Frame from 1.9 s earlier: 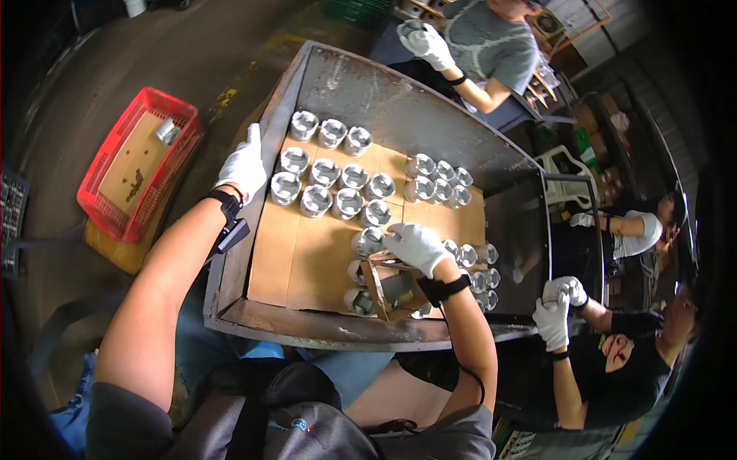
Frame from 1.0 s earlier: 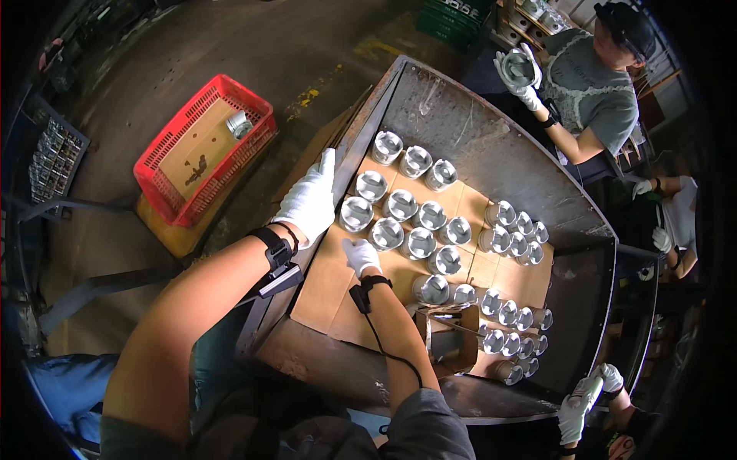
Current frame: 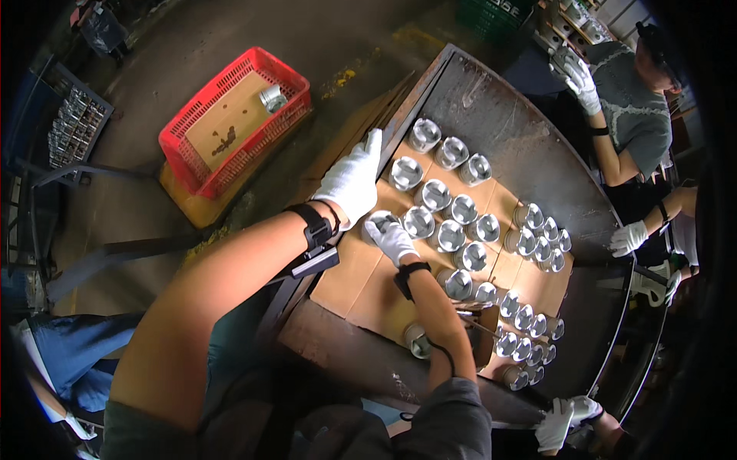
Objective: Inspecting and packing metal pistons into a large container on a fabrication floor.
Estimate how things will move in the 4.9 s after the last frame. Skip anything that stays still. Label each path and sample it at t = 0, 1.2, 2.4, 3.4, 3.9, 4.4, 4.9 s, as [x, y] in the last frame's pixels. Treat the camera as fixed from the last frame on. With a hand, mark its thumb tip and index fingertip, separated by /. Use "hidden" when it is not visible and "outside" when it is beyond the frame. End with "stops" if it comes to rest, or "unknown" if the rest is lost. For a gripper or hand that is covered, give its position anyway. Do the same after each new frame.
silver metal piston: [379, 228] [421, 292] [256, 384] [251, 408] [180, 420] [154, 354] [153, 387]
left hand: [365, 178]/[371, 134] [380, 170]/[388, 132] [220, 400]/[199, 392] [198, 404]/[242, 306] [179, 330]/[263, 341] [170, 357]/[180, 263] [151, 337]/[154, 254]
right hand: [366, 227]/[376, 231] [457, 259]/[441, 265] [276, 336]/[262, 309] [357, 334]/[312, 331] outside/[226, 387] [204, 394]/[249, 319] [198, 385]/[224, 362]

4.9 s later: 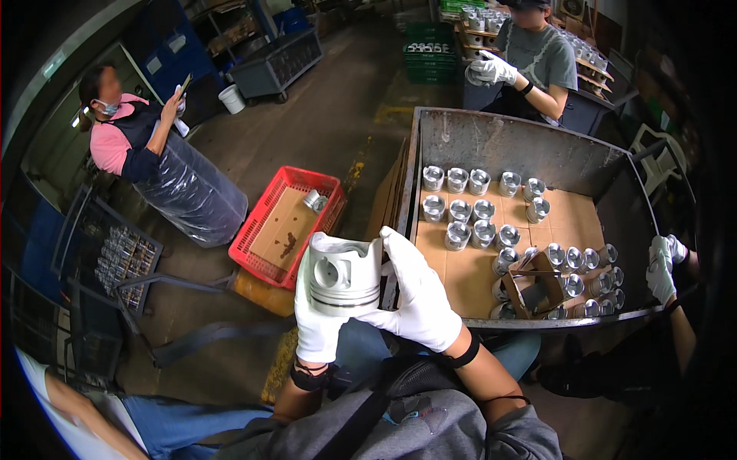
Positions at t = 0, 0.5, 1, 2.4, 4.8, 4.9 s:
silver metal piston: [344, 275] [358, 283] [357, 274] [355, 272] [365, 305] [375, 306]
left hand: [324, 282]/[313, 247] [361, 302]/[300, 256] [335, 287]/[365, 254] [305, 260]/[316, 240] [361, 266]/[361, 290] [370, 266]/[370, 291]
right hand: [361, 311]/[385, 235] [364, 317]/[389, 255] [362, 307]/[387, 246] [383, 288]/[356, 265] [585, 242]/[586, 228] [585, 246]/[586, 233]

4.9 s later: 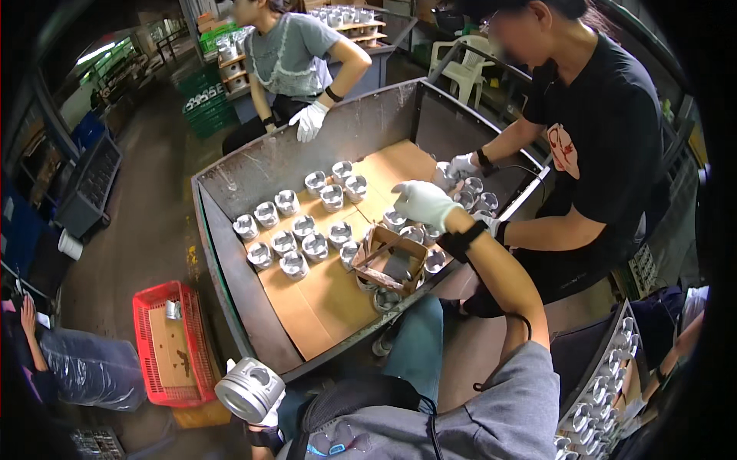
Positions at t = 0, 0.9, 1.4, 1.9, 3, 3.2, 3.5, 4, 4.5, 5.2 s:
silver metal piston: [250, 390] [274, 395] [247, 394] [193, 426] [176, 435] [171, 432] [167, 428] [187, 437] [215, 433] [206, 399]
thin metal hand file: hidden hidden [354, 254] [247, 385] outside outside [225, 458] [218, 404] [200, 370] [205, 335]
left hand: [222, 362]/[236, 383] [246, 385]/[253, 396] [214, 372]/[228, 388] [159, 418]/[173, 422] [153, 419]/[139, 406] [151, 417]/[136, 404] [152, 411]/[140, 402] [142, 434]/[161, 435] [171, 416]/[198, 404] [199, 448]/[201, 374]
right hand: [399, 205]/[395, 191] [381, 267]/[368, 264] [360, 246]/[359, 244] [252, 383]/[240, 360] outside outside [248, 459]/[220, 458] [243, 431]/[213, 425] [253, 438]/[188, 394] [231, 417]/[195, 364]

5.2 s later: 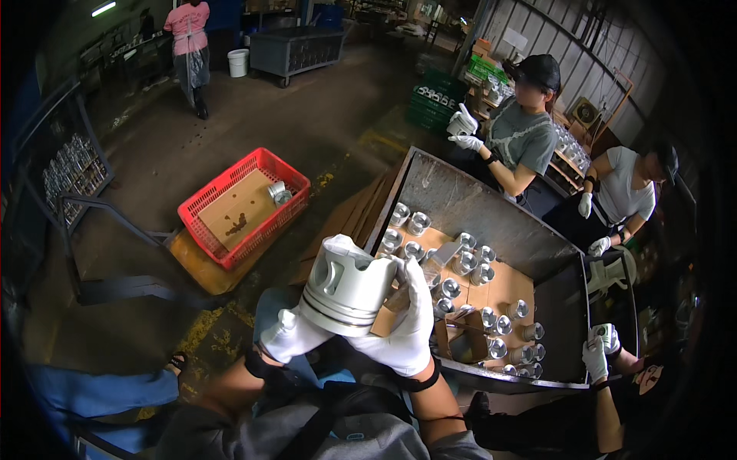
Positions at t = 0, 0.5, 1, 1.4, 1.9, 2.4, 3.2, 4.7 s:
silver metal piston: [347, 287] [316, 262] [304, 265] [306, 270] [305, 274] [233, 252] [315, 276] [321, 284]
thin metal hand file: [438, 260] [429, 274] [375, 313] [350, 336] [446, 322] [486, 312] hidden hidden
left hand: [282, 308]/[346, 267] [326, 298]/[291, 241] [335, 299]/[270, 246] [341, 309]/[265, 251] [336, 310]/[267, 257] [207, 270]/[253, 239] [325, 308]/[284, 263] [257, 253]/[316, 247]
right hand: [340, 318]/[397, 263] [370, 312]/[422, 253] [387, 329]/[380, 298] [346, 356]/[337, 332] [363, 360]/[357, 335] [486, 320]/[484, 320] [326, 332]/[372, 245] [327, 349]/[386, 284]

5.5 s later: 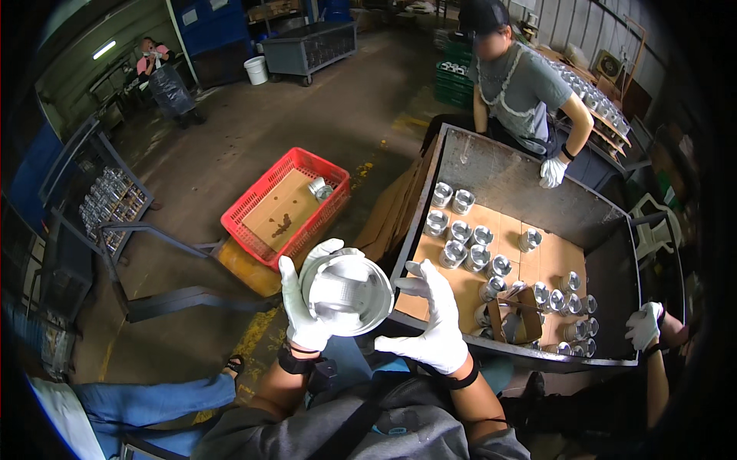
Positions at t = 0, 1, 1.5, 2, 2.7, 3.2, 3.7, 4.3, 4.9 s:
silver metal piston: [346, 294] [358, 288] [384, 302] [350, 297] [383, 298] [407, 297] [477, 282] [510, 248] [426, 290]
left hand: [279, 259]/[334, 244] [341, 288]/[377, 270] [325, 257]/[379, 270] [317, 258]/[377, 265] [323, 254]/[375, 261] [346, 258]/[384, 262] [375, 241]/[386, 242] [411, 256]/[397, 224] [406, 260]/[396, 235]
right hand: [376, 346]/[420, 264] [379, 350]/[418, 260] [371, 344]/[411, 264] [373, 354]/[411, 269] [375, 352]/[412, 267] [392, 317]/[426, 258] [474, 265]/[436, 249] [506, 248]/[501, 233] [422, 299]/[424, 285]

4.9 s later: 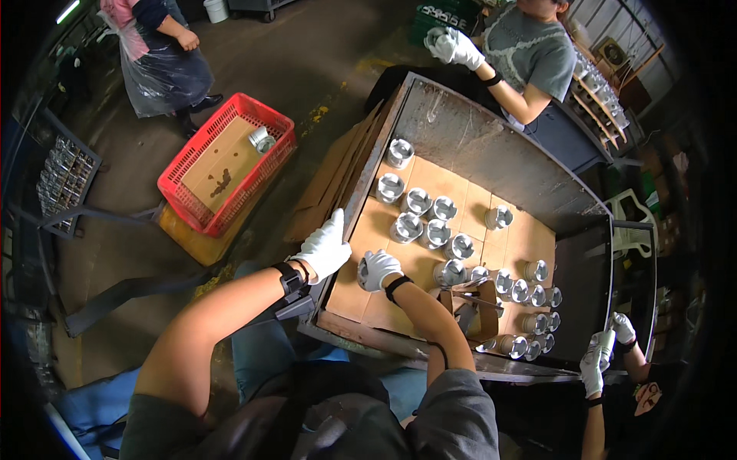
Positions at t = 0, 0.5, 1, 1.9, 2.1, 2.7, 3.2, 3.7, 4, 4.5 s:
silver metal piston: [407, 228] [407, 228] [407, 240] [367, 313] [325, 320] [309, 331] [326, 382] [330, 351] [338, 370] [290, 366]
left hand: [344, 246]/[336, 211] [333, 244]/[324, 210] [345, 249]/[337, 219] [329, 285]/[333, 254] [275, 336]/[283, 283] [249, 378]/[251, 292] [250, 401]/[267, 291] [264, 407]/[260, 296] [252, 431]/[267, 299] [275, 353]/[312, 323]
right hand: [368, 278]/[372, 260] [362, 261]/[372, 249] [400, 236]/[401, 235] [390, 277]/[366, 277] [356, 279]/[328, 269] [319, 289]/[291, 288] [339, 314]/[312, 312] [294, 321]/[293, 294] [296, 333]/[299, 307] [326, 334]/[319, 320]

